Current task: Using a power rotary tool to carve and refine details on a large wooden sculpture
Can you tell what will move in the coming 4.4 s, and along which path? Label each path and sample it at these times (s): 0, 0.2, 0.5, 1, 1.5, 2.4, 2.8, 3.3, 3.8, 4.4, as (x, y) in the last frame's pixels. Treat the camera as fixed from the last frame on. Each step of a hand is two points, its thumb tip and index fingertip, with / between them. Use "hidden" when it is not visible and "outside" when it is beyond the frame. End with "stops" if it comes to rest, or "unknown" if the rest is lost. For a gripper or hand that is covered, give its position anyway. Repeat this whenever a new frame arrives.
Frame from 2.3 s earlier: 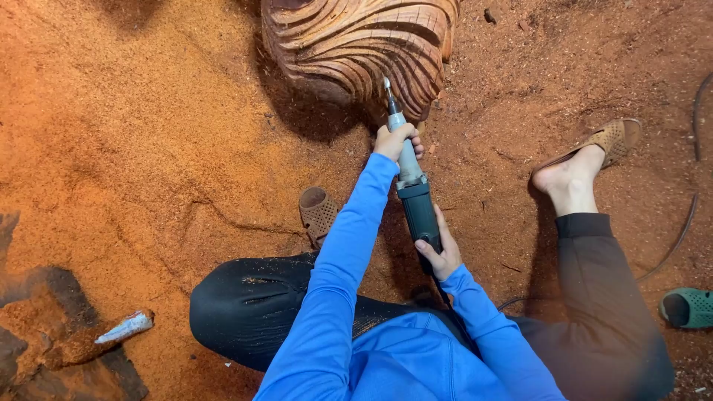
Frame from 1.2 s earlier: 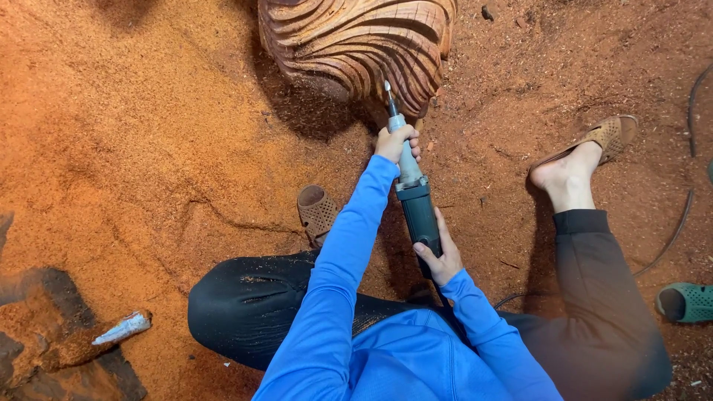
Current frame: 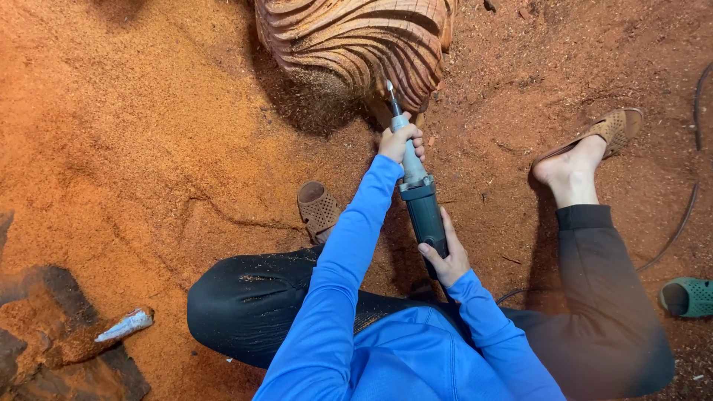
green and gray rotary carving tool: (417, 184) (418, 184) (420, 184) (423, 185) (426, 188) (435, 192) (439, 194) (454, 193) (430, 167) (440, 178)
left hand: (418, 133)/(410, 117) (420, 132)/(415, 117) (421, 131)/(418, 118) (423, 131)/(422, 119) (425, 137)/(420, 118) (430, 140)/(428, 120) (434, 143)/(432, 124) (448, 136)/(449, 121) (422, 108)/(428, 97) (431, 120)/(429, 106)
right hand: (414, 240)/(440, 203) (416, 241)/(441, 204) (417, 241)/(442, 204) (424, 243)/(448, 206) (431, 248)/(453, 210) (441, 251)/(462, 214) (445, 253)/(467, 215) (466, 264)/(488, 216) (439, 247)/(457, 196) (455, 255)/(471, 204)

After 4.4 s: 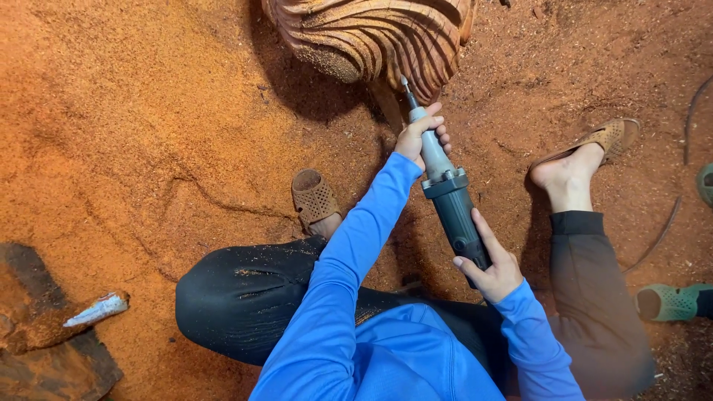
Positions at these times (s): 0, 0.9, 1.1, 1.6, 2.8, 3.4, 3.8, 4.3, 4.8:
green and gray rotary carving tool: (443, 180) (458, 189) (459, 190) (462, 199) (402, 176) (425, 183) (435, 190) (405, 175) (429, 181)
left hand: (440, 120)/(438, 105) (451, 130)/(443, 116) (453, 132)/(445, 118) (459, 144)/(449, 127) (417, 123)/(406, 119) (430, 131)/(422, 114) (449, 134)/(441, 116) (422, 114)/(413, 106) (439, 127)/(429, 113)
right hand: (452, 262)/(473, 212) (471, 269)/(489, 219) (474, 269)/(490, 217) (473, 275)/(491, 225) (388, 241)/(418, 200) (413, 246)/(445, 203) (423, 253)/(450, 211) (393, 235)/(420, 199) (418, 243)/(443, 206)

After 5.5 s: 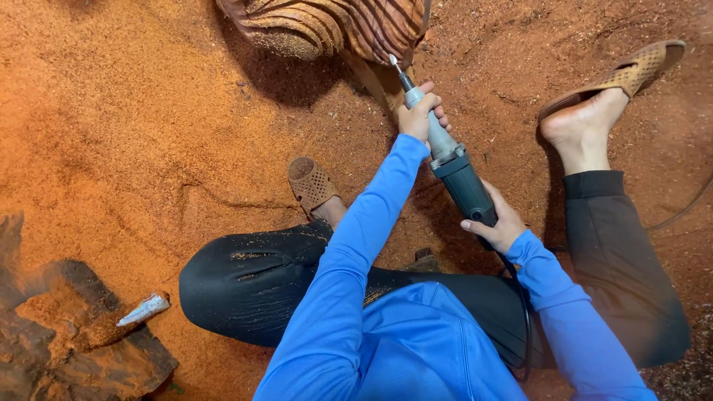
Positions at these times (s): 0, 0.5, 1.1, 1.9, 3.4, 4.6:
green and gray rotary carving tool: (448, 157) (452, 161) (442, 163) (435, 159) (372, 185) (509, 115)
left hand: (437, 99)/(430, 86) (436, 104)/(428, 93) (431, 104)/(412, 107) (427, 102)/(418, 93) (324, 105)/(336, 89) (496, 54)/(481, 60)
right hand: (454, 224)/(473, 177) (462, 226)/(476, 176) (449, 221)/(466, 177) (441, 217)/(456, 182) (427, 275)/(416, 197) (538, 208)/(556, 143)

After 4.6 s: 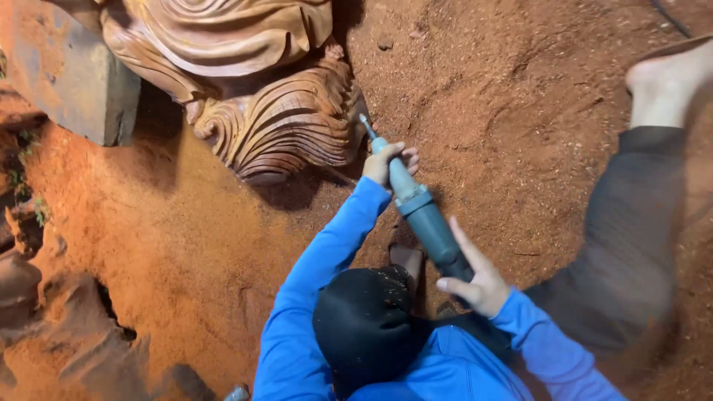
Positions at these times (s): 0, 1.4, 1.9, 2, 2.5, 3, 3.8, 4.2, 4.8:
green and gray rotary carving tool: (412, 197) (409, 151) (409, 153) (409, 154) (410, 159) (408, 164) (413, 168) stops
left hand: (400, 145)/(398, 148) (388, 115)/(387, 113) (389, 116)/(389, 114) (389, 117)/(389, 114) (389, 123)/(385, 124) (388, 126)/(384, 127) (390, 129)/(394, 122) stops
right hand: (430, 286)/(445, 219) (441, 205)/(436, 147) (441, 208)/(436, 150) (441, 208)/(437, 149) (443, 215)/(437, 155) (440, 225)/(433, 161) (459, 235)/(447, 166) (460, 240)/(446, 168) (460, 244)/(447, 171)

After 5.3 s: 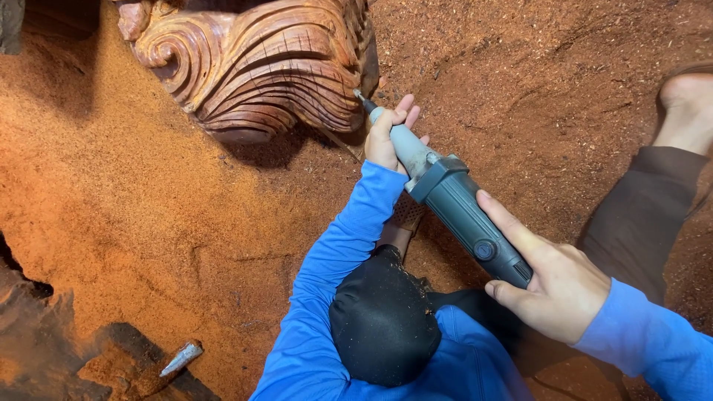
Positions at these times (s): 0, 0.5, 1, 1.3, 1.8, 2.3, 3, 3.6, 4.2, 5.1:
green and gray rotary carving tool: (435, 177) (434, 178) (433, 178) (436, 177) (450, 153) (435, 144) (436, 149) (443, 155) (455, 175) (391, 157)
left hand: (397, 116)/(394, 106) (395, 116)/(398, 107) (392, 113)/(398, 97) (386, 108)/(391, 82) (418, 95)/(423, 89) (397, 90)/(384, 81) (395, 96)/(401, 89) (400, 101)/(408, 93) (402, 114)/(411, 113) (337, 93)/(348, 103)
right hand: (507, 293)/(488, 193) (508, 296)/(489, 194) (509, 296)/(489, 194) (519, 300)/(498, 200) (511, 249)/(502, 166) (495, 233)/(482, 154) (500, 244)/(482, 161) (512, 258)/(489, 167) (535, 288)/(511, 195) (449, 230)/(434, 173)

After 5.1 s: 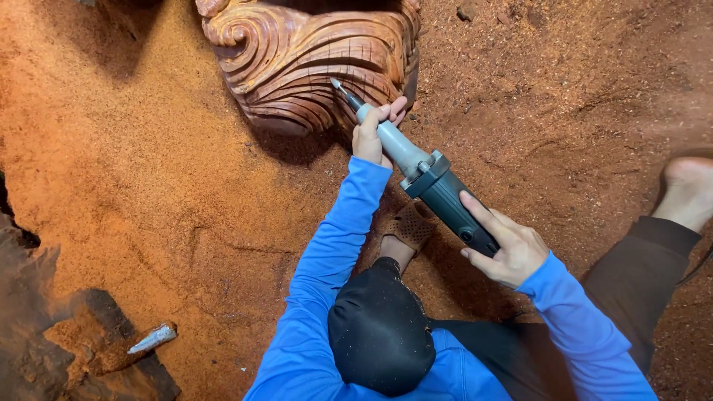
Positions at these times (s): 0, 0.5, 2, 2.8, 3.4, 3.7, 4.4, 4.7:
green and gray rotary carving tool: (424, 175) (426, 168) (432, 184) (436, 187) (437, 192) (438, 194) stops
left hand: (385, 106)/(392, 117) (385, 98)/(389, 108) (407, 112)/(401, 102) (412, 116)/(399, 104) (413, 121)/(396, 107) (414, 124)/(394, 111) (415, 128)/(394, 117) (415, 131)/(393, 120)
right hand: (468, 254)/(464, 197) (470, 249)/(466, 191) (463, 268)/(471, 210) (466, 272)/(474, 213) (465, 275)/(474, 215) (466, 276)/(475, 217) stops

